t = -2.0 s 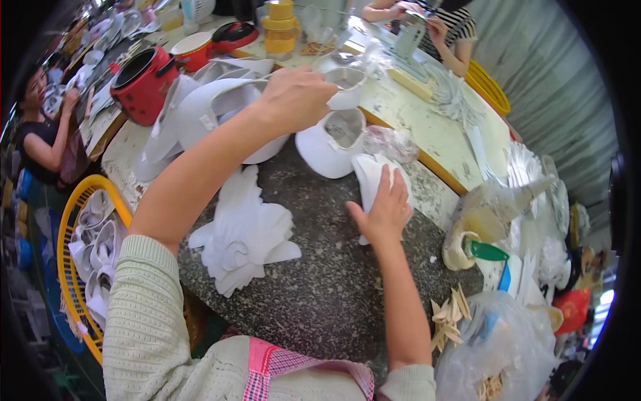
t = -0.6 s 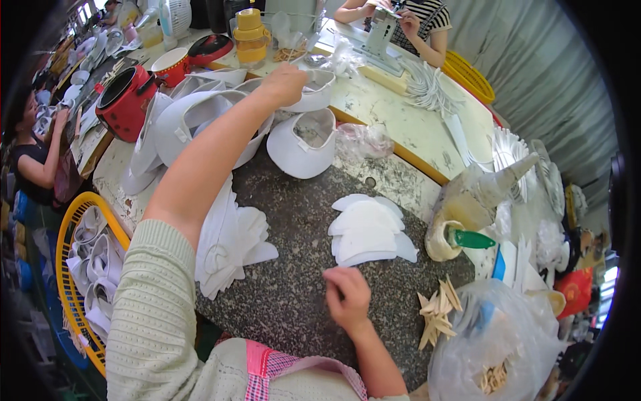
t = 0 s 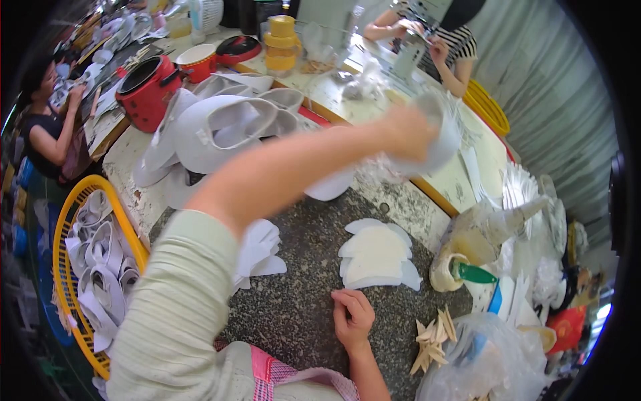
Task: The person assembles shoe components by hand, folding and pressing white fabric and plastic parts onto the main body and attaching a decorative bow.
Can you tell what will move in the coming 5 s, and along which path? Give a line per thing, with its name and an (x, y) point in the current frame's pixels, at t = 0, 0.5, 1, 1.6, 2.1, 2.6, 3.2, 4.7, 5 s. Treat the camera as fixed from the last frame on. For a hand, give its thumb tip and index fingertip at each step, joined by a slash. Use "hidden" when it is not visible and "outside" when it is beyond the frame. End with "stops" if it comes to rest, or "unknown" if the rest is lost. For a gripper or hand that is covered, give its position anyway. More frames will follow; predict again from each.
white shoe upper: (433, 135) (394, 196) stops
white shoe upper with sparkly bow: (240, 82) (240, 82) (256, 86) (347, 267) (310, 326) (317, 328) stops
thin white crescent-shaped fabric piece: hidden hidden hidden hidden (375, 261) (388, 260) (379, 199) (305, 336) (297, 328)
left hand: (413, 153)/(416, 134) (385, 198)/(398, 195) (259, 83)/(251, 76) (316, 276)/(323, 205) (345, 349)/(330, 323) (384, 284)/(395, 268) (359, 205)/(360, 202) (282, 335)/(271, 328) (268, 328)/(267, 314)
right hand: (338, 299)/(335, 296) (344, 299)/(343, 295) (344, 303)/(341, 297) (376, 314)/(377, 305) (403, 268)/(417, 255) (398, 260)/(406, 251) (380, 268)/(393, 253) (312, 355)/(325, 358) (312, 345)/(327, 347)

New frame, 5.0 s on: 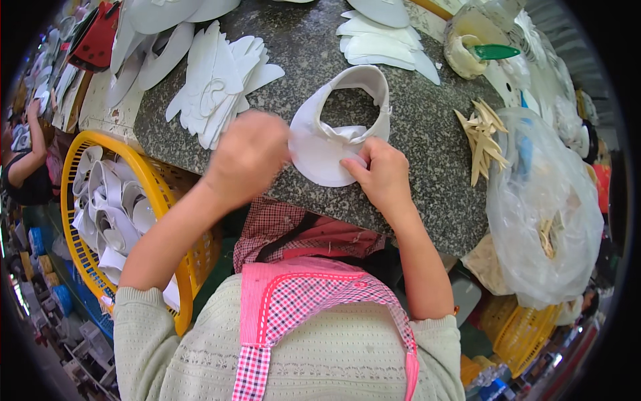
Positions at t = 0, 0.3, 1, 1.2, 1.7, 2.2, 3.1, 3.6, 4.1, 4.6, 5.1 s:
white shoe upper with sparkly bow: (340, 127) (339, 118) (385, 120) (388, 116) (378, 105) (388, 122) (379, 105) (383, 89) (390, 76) (366, 85) (399, 113)
thin white crescent-shaped fabric piece: (322, 156) (336, 153) hidden hidden hidden hidden hidden hidden hidden hidden hidden
left hand: (285, 152)/(275, 127) (309, 182)/(318, 149) (352, 152)/(347, 143) (347, 149)/(344, 128) (336, 143)/(367, 105) (343, 153)/(357, 130) (336, 70)/(357, 23) (332, 115)/(346, 35) (377, 112)/(368, 84) (310, 30)/(312, 42) (342, 91)/(325, 67)
right hand: (346, 164)/(365, 161) (354, 155)/(383, 151) (397, 165)/(400, 114) (408, 143)/(428, 120) (394, 141)/(397, 112) (414, 128)/(423, 105) (395, 171)/(418, 150) (405, 106)/(389, 101) (395, 101)/(386, 84) (418, 115)/(412, 105) (404, 159)/(398, 145)

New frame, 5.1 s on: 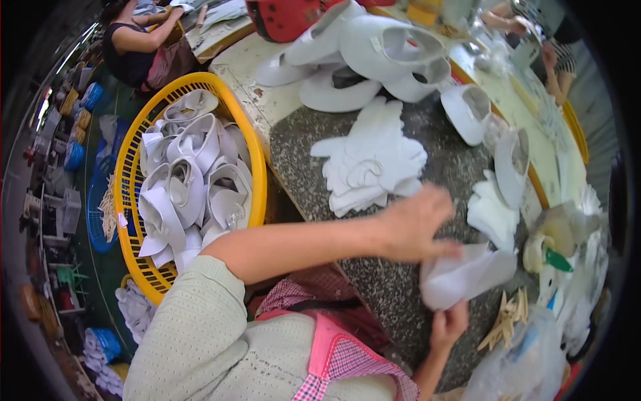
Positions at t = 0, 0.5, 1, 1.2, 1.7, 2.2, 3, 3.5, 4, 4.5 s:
white shoe upper with sparkly bow: (464, 275) (452, 265) stops
long white stiffener piece: hidden hidden (378, 142) (366, 142) (321, 124) (266, 54) (372, 113) (341, 167) outside outside
curled white scrap strip: (365, 173) (365, 173) (365, 173) (365, 173) (355, 177) (347, 180) (285, 257) hidden hidden hidden
left hand: (448, 249)/(448, 221) (360, 154)/(367, 135) (377, 110)/(380, 110) (365, 108)/(368, 107) (305, 91)/(303, 86) (219, 45)/(220, 39) (301, 116)/(299, 107) (320, 158)/(325, 146) outside outside
right hand: (446, 309)/(449, 297) (435, 301)/(455, 280) (372, 273)/(381, 248) (363, 206)/(367, 176) (361, 162)/(367, 149) (359, 168)/(366, 161) (290, 268)/(288, 244) (280, 287)/(271, 270) (273, 272)/(254, 248) (304, 247)/(289, 234)

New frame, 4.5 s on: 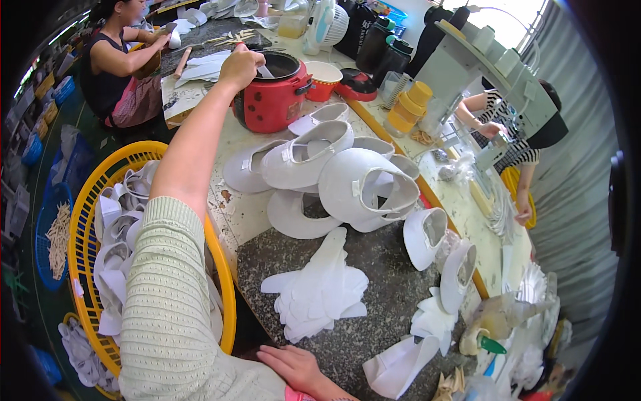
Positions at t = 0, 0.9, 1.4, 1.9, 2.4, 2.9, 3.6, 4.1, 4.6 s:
white shoe upper with sparkly bow: (401, 366) (401, 366) (401, 366) (401, 366) (401, 366) (399, 381) (386, 348) (366, 346) (364, 354)
long white stiffener piece: (263, 70) (277, 69) (226, 68) (508, 335) (444, 380) (409, 387) (382, 382) (377, 363) (382, 364)
left hand: (258, 63)/(262, 63) (272, 69)/(269, 63) (210, 61)/(208, 58) (505, 308)/(517, 301) (442, 354)/(452, 347) (386, 390)/(393, 369) (361, 366)/(365, 363) (341, 354)/(345, 352) (352, 361)/(361, 356)
right hand: (273, 360)/(261, 351) (286, 349)/(285, 340) (288, 346)/(286, 341) (473, 365)/(496, 344) (426, 392)/(436, 386) (400, 395)/(409, 395) (380, 393)/(386, 392) (377, 374)/(382, 371) (378, 374)/(381, 367)

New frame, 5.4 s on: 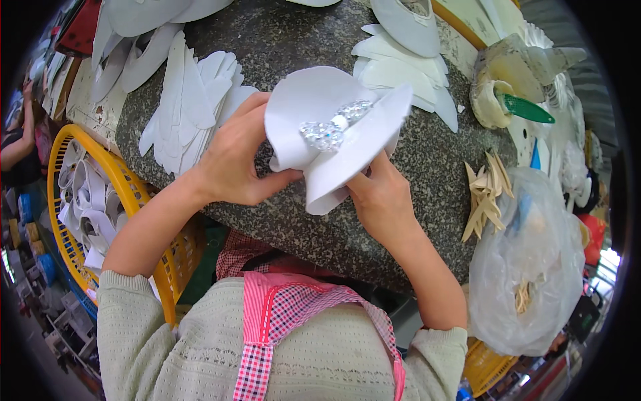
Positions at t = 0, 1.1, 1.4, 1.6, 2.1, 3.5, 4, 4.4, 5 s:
white shoe upper with sparkly bow: (333, 135) (358, 128) (360, 139) (353, 137) (369, 163) (312, 140) (301, 138) (327, 132) (401, 201)
long white stiffener piece: hidden (367, 160) (370, 149) (362, 151) hidden (316, 164) (317, 167) hidden hidden
left hand: (290, 170)/(308, 130) (322, 182)/(342, 151) (307, 182)/(328, 167) (309, 190)/(328, 176) (306, 178)/(340, 165) (287, 202)/(295, 190) (283, 193)/(299, 173) (242, 210)/(285, 192) (399, 244)/(387, 128)
right hand: (353, 182)/(346, 173) (358, 172)/(366, 168) (373, 155)/(386, 158) (371, 153)/(384, 156) (385, 167)/(400, 154) (337, 182)/(337, 161) (351, 185)/(339, 169) (381, 208)/(389, 198) (423, 237)/(431, 204)

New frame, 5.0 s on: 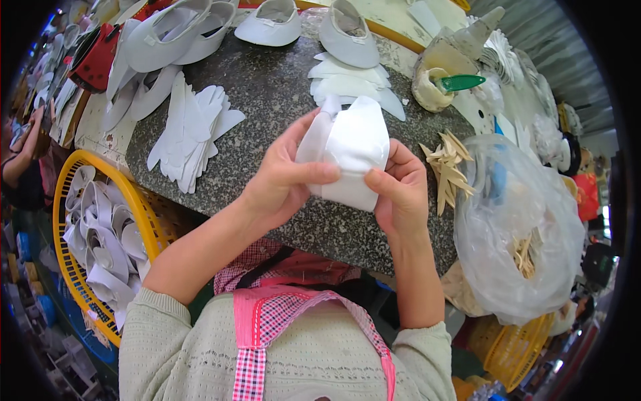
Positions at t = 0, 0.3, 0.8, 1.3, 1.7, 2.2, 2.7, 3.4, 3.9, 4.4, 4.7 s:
white shoe upper with sparkly bow: (346, 152) (346, 117) (358, 151) (351, 145) (348, 151) (355, 164) (338, 179) (305, 163) (365, 121) (393, 146) (353, 155)
clear plastic bag of wooden pieces: (519, 229) (519, 229) (530, 241) (544, 244) (535, 230) stops
hammer with wooden handle: hidden hidden hidden hidden (468, 292) (492, 268) (393, 236) (354, 203) (446, 258) (466, 246) (466, 246)
left hand: (345, 172)/(334, 116) (318, 199)/(335, 142) (324, 185)/(330, 169) (322, 195)/(322, 175) (315, 195)/(319, 177) (308, 188)/(323, 167) (309, 198)/(328, 173) (281, 186)/(295, 175) (348, 115)/(363, 97) (389, 144)/(396, 131) (316, 166)/(334, 154)
right hand: (369, 175)/(371, 153) (351, 204)/(364, 194) (482, 243)/(497, 214) (524, 223)/(539, 202) (467, 286)/(476, 281) (486, 274)/(495, 264) (383, 248)/(386, 231) (361, 226)/(376, 219) (443, 268)/(456, 259) (398, 214)/(410, 179) (342, 200)/(348, 193)

